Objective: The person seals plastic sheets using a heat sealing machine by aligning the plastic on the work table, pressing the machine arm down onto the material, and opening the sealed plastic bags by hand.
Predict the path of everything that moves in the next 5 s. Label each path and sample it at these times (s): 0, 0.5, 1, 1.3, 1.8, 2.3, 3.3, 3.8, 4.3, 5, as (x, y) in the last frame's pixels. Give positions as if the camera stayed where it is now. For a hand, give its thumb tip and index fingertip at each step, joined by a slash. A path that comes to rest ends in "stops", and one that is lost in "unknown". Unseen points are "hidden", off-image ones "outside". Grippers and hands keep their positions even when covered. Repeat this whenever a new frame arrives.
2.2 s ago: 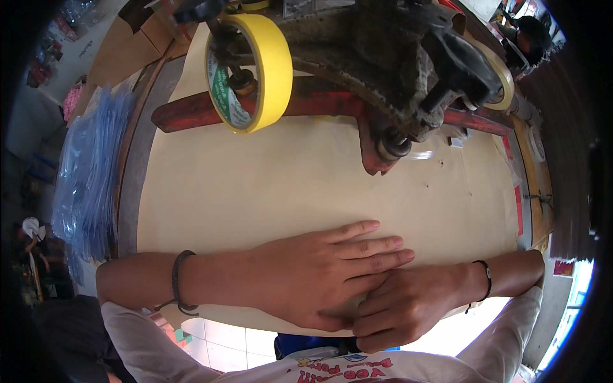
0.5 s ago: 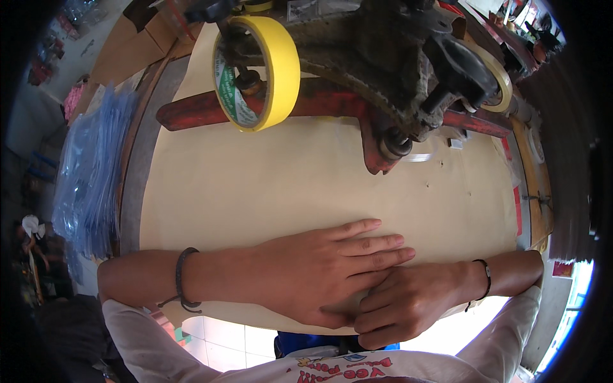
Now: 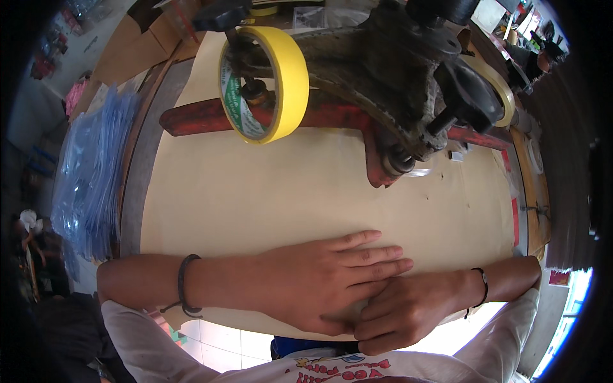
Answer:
clear plastic bag with handles: hidden hidden hidden hidden (398, 135) (395, 134) (390, 136) (388, 130) (377, 132) (333, 139)
left hand: (353, 331)/(389, 277) (354, 319)/(387, 271) (328, 184)/(323, 177) (322, 161)/(314, 163) (324, 139)/(324, 118) (305, 129)/(324, 104) (312, 125)/(331, 106) (309, 126)/(328, 109) (302, 132)/(304, 111) (274, 137)/(262, 113)
right hand: (372, 338)/(375, 335) (375, 326)/(378, 326) (431, 222)/(423, 220) (459, 160)/(446, 153) (439, 147)/(437, 130) (441, 144)/(436, 127) (437, 142)/(431, 131) (434, 143)/(430, 133) (435, 145)/(428, 136) (420, 178)/(414, 158)

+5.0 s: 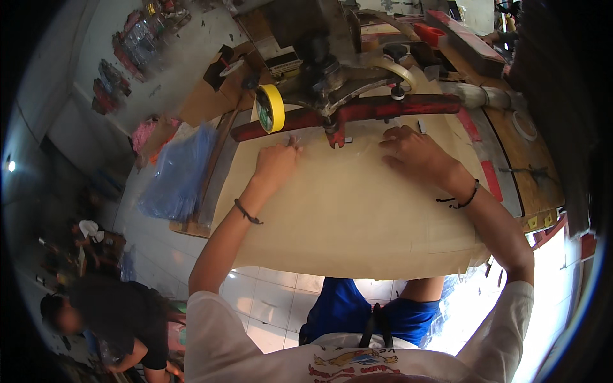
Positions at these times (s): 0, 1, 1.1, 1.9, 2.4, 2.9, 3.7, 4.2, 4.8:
clear plastic bag with handles: (330, 146) (278, 198) (276, 195) (268, 202) (268, 209) (280, 229) (316, 221) (315, 226) (341, 251)
left hand: (299, 150)/(293, 138) (329, 225)/(319, 203) (332, 225)/(323, 199) (333, 201)/(317, 176) (334, 212)/(319, 187) (373, 263)/(346, 233) (391, 282)/(399, 257) (407, 280)/(415, 253) (408, 280)/(413, 269)
right hand: (389, 160)/(385, 148) (381, 171)/(374, 153) (380, 170)/(372, 152) (370, 162)/(355, 143) (362, 164)/(353, 143) (361, 194)/(348, 176) (348, 206)/(328, 194) (359, 183)/(339, 224) (374, 197)/(352, 217)

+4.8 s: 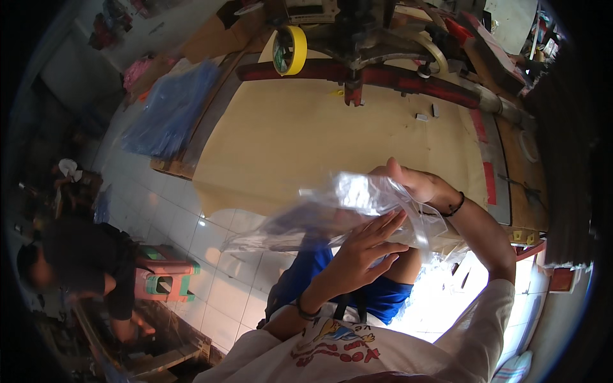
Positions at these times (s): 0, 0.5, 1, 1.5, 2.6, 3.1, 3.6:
clear plastic bag with handles: (335, 213) (323, 180) (318, 186) (320, 175) (343, 198) (341, 205) (344, 209)
left hand: (394, 257)/(401, 247) (387, 252)/(389, 249) (381, 249)/(382, 247) (380, 246)/(380, 246) (338, 199)/(325, 160) (368, 177)/(354, 166) (356, 177)/(349, 170)
right hand: (387, 163)/(353, 179) (363, 155)/(356, 136) (363, 197)/(346, 143) (377, 125)/(378, 100) (382, 123)/(379, 106) (366, 192)/(366, 162) (353, 191)/(366, 172)

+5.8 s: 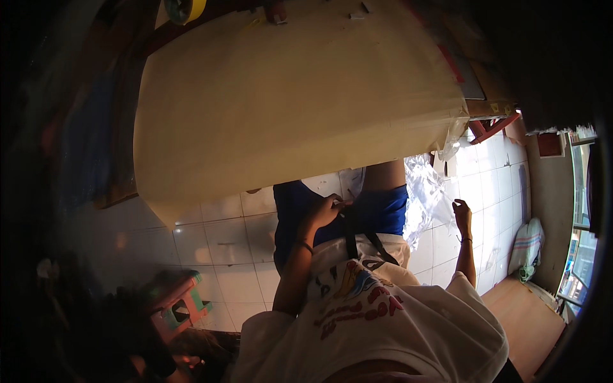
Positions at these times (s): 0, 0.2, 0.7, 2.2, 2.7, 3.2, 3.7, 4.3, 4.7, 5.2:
left hand: (341, 204)/(340, 202) (339, 203)/(337, 200) (367, 223)/(369, 216) (240, 44)/(249, 24) (241, 45)/(253, 25) (240, 45)/(255, 24) (235, 45)/(249, 25) (232, 44)/(249, 22) (227, 44)/(243, 26) (229, 43)/(248, 25)
right hand: (452, 204)/(454, 202) (442, 208)/(443, 204) (460, 226)/(462, 221) (282, 136)/(313, 112) (284, 140)/(315, 116) (281, 140)/(311, 118) (278, 139)/(305, 123) (275, 140)/(303, 126) (278, 139)/(305, 124) (284, 140)/(312, 118)

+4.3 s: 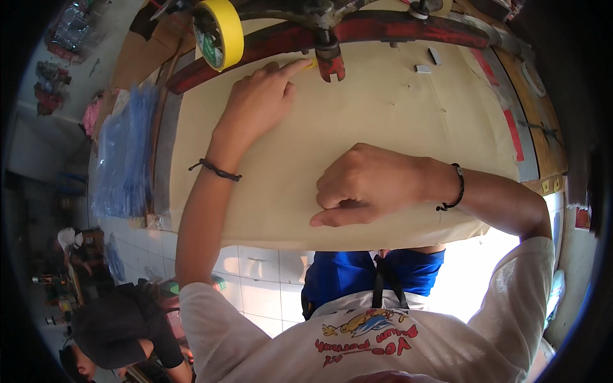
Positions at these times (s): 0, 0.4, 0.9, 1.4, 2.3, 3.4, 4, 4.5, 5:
right hand: (323, 224)/(353, 207) (325, 225)/(356, 205) (331, 223)/(364, 201) stops

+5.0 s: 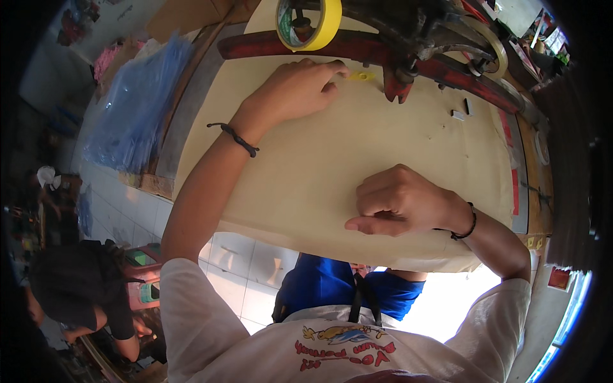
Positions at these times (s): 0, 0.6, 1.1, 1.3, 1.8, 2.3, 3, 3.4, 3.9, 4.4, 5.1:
left hand: (330, 87)/(343, 73) (328, 88)/(339, 75) (327, 89)/(339, 77) (326, 89)/(336, 79) (325, 89)/(338, 75) (325, 89)/(336, 76) (325, 88)/(336, 76) (325, 89)/(338, 76) (325, 89)/(338, 77) (324, 88)/(337, 78) (333, 96)/(333, 82)

